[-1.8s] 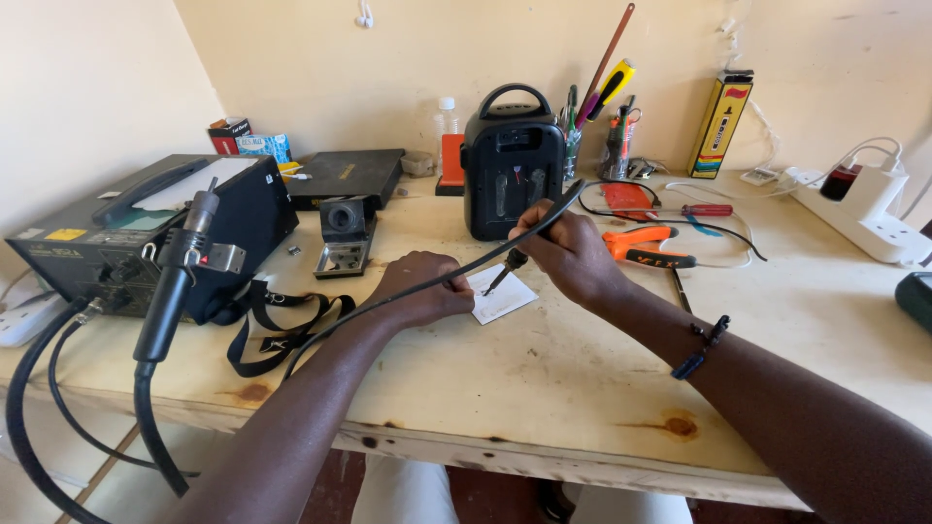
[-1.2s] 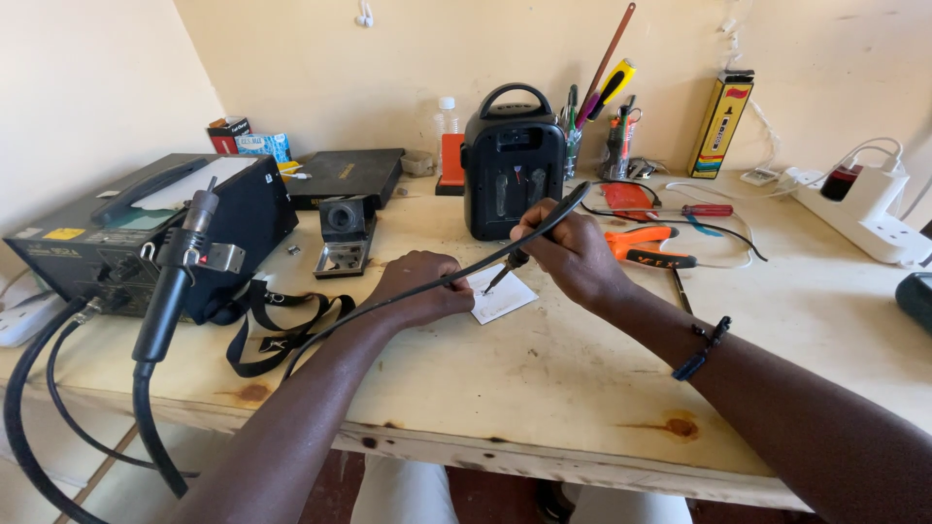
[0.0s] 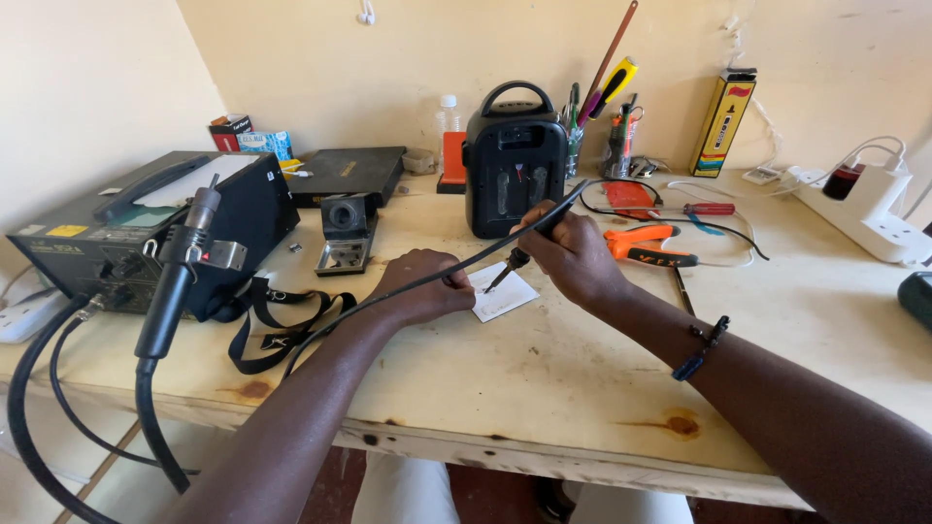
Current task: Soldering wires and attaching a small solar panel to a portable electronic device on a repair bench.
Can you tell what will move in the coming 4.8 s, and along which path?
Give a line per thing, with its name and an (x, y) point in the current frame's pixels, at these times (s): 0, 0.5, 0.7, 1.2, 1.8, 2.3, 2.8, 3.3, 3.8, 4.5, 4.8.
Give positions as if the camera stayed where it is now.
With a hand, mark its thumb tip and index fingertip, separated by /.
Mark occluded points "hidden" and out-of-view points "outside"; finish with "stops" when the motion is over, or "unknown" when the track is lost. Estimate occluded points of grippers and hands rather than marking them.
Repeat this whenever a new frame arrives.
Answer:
black soldering iron: (529, 246) (530, 242) (529, 239) (529, 226) (505, 270) (494, 280) (473, 302) (467, 301) (498, 242) (560, 210) (564, 212)
small white-backed solar panel with wires: (502, 293) (502, 293) (502, 293) (495, 293) (482, 297) (478, 307) (458, 333) (446, 329) (473, 272) (494, 215) (493, 201)
left hand: (487, 301)/(468, 293) (483, 298)/(465, 294) (480, 300)/(464, 293) (471, 286)/(457, 282) (404, 217)/(400, 223) (402, 218)/(399, 226) (390, 213)/(391, 216) (410, 223)/(412, 230) (401, 212)/(425, 244) (468, 225)/(463, 210) (477, 219)/(472, 224)
right hand: (523, 235)/(516, 241) (520, 220)/(517, 229) (523, 219)/(521, 231) (509, 228)/(507, 214) (483, 323)/(480, 265) (479, 336)/(467, 274) (461, 380)/(452, 302) (452, 354)/(447, 304) (479, 279)/(476, 266) (534, 224)/(544, 210) (535, 224)/(547, 208)

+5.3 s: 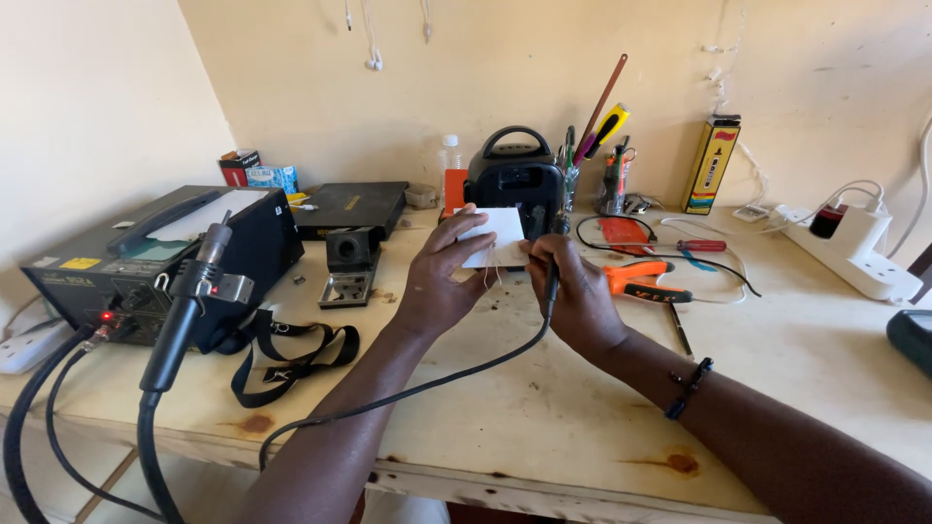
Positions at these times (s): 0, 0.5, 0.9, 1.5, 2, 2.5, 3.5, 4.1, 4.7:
black soldering iron: (556, 256) (557, 257) (545, 248) (551, 249) (560, 248) (440, 221) (342, 268) stops
small white-backed solar panel with wires: (494, 237) (494, 236) (494, 240) (501, 245) (506, 254) (511, 272) (521, 302) (500, 266) (496, 266)
left hand: (505, 267)/(495, 237) (502, 265)/(503, 269) (503, 267)/(502, 274) (510, 273)/(507, 281) (505, 279)/(507, 281) (590, 302)/(588, 297) (513, 310)/(511, 287) (498, 270)/(494, 251) (490, 260)/(495, 251)
right hand: (531, 266)/(536, 253) (534, 266)/(535, 250) (527, 264)/(522, 252) (531, 259)/(531, 251) (530, 248)/(534, 239) (430, 210)/(424, 217) (526, 286)/(512, 276) (519, 265)/(537, 251) (516, 270)/(529, 254)

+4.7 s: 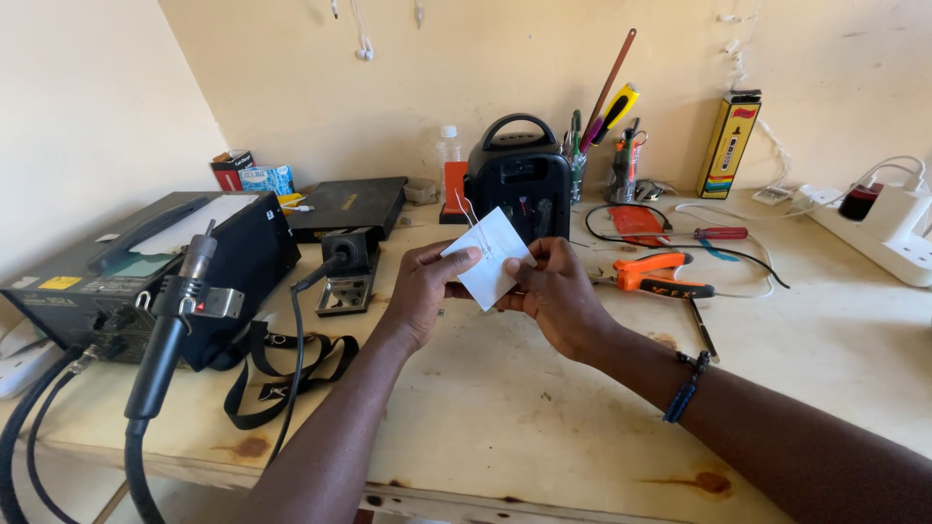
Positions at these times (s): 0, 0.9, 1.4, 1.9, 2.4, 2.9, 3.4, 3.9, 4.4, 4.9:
small white-backed solar panel with wires: (488, 258) (493, 264) (476, 269) stops
dark metal tweezers: (702, 329) (702, 329) (702, 329) (702, 329) (716, 328) (478, 278) (483, 276) (500, 263) (492, 271) (490, 273)
left hand: (480, 252)/(486, 242) (486, 256)/(497, 259) (466, 255)/(470, 258) (465, 256)/(469, 261) (466, 256)/(472, 258) (462, 250)/(468, 250) (464, 251)/(472, 250) stops
right hand: (509, 261)/(523, 244) (494, 263)/(511, 250) (638, 204)/(626, 210) (681, 311)/(698, 309) (655, 297)/(666, 292) (495, 286)/(490, 279) (497, 286)/(490, 280) (505, 271)/(498, 262) (505, 276)/(496, 281) (505, 281)/(495, 284)

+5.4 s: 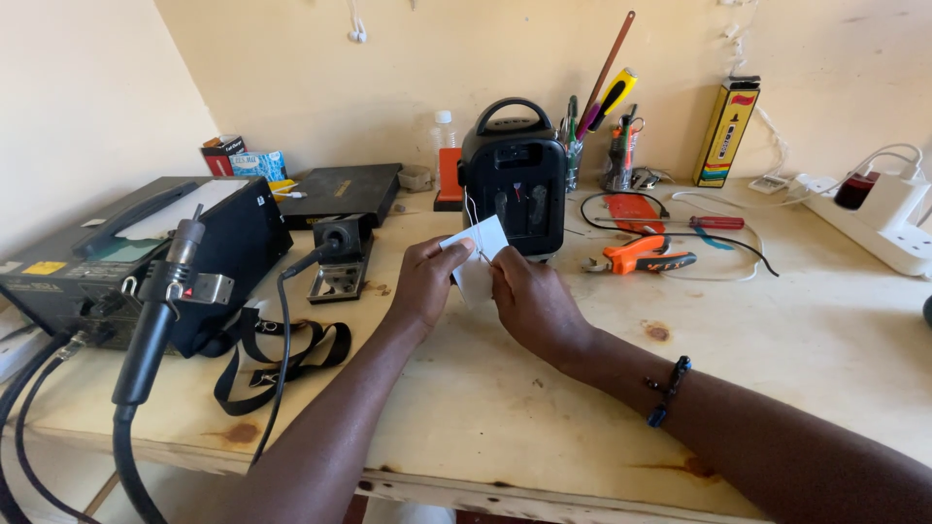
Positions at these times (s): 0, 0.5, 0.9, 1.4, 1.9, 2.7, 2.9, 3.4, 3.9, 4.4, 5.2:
dark metal tweezers: (489, 262) (491, 261) (489, 260) (491, 258) (501, 257) (517, 254) (516, 250) (492, 262) (496, 261) stops
left hand: (469, 243)/(479, 243) (469, 244)/(479, 243) (471, 245)/(483, 245) (472, 244)/(482, 244) (465, 239)/(476, 237) (464, 242)/(473, 244) (462, 247)/(469, 249) (467, 255)/(476, 259) (476, 258)/(485, 266) (482, 260)/(487, 255) (490, 267)/(493, 253)
right hand: (503, 271)/(492, 273) (503, 271)/(496, 277) (503, 270)/(492, 273) (506, 268)/(493, 273) (513, 250)/(505, 256) (527, 263)/(522, 266) (526, 258)/(523, 257) (506, 268)/(496, 268) stops

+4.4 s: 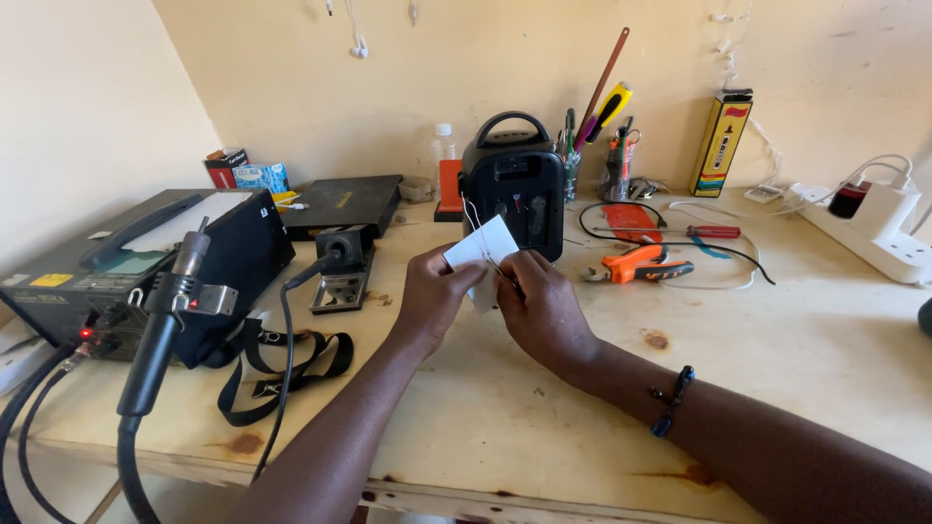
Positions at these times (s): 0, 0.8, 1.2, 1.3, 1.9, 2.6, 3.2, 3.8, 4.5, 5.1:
small white-backed solar panel with wires: (482, 259) (486, 264) (484, 264) (483, 263) (485, 263) (483, 261) (481, 259) (489, 248) (528, 266) (530, 268)
dark metal tweezers: (501, 272) (509, 270) (513, 277) (513, 276) (563, 292) (632, 312) stops
left hand: (482, 268)/(487, 263) (490, 275)/(493, 261) (488, 270)/(490, 259) (489, 272)/(489, 259) (482, 268)/(484, 258) (470, 255)/(479, 245) (468, 258)/(476, 247) (464, 238)/(467, 232) (530, 230)/(528, 223) (522, 226)/(526, 222)
right hand: (506, 275)/(498, 274) (508, 272)/(501, 274) (503, 275)/(499, 277) (505, 277)/(502, 279) (535, 258)/(536, 251) (530, 260)/(518, 245) (508, 290)/(492, 292) (530, 279)/(506, 253) (544, 283)/(537, 262) (563, 276)/(538, 245)

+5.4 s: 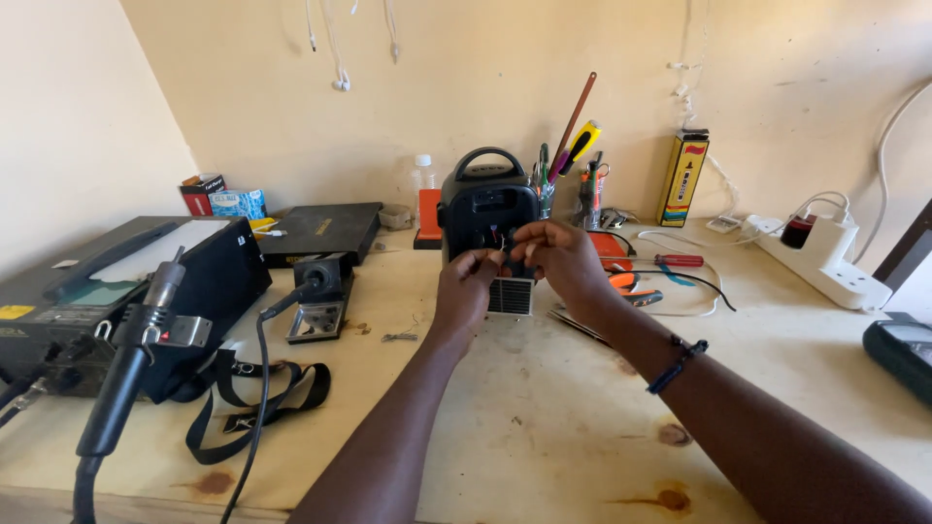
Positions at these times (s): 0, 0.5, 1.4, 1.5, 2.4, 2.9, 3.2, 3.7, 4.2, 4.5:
small white-backed solar panel with wires: (510, 295) (511, 295) (504, 285) (507, 285) (505, 275) stops
left hand: (499, 256)/(508, 255) (499, 254)/(508, 254) (491, 248)/(490, 243) (491, 249)/(491, 240) (491, 249)/(490, 243) (489, 249)/(494, 230) stops
right hand: (530, 251)/(516, 235) (513, 245)/(506, 240) (507, 242)/(506, 235) (507, 241)/(505, 234) (505, 237)/(499, 238) (509, 239)/(502, 234) stops

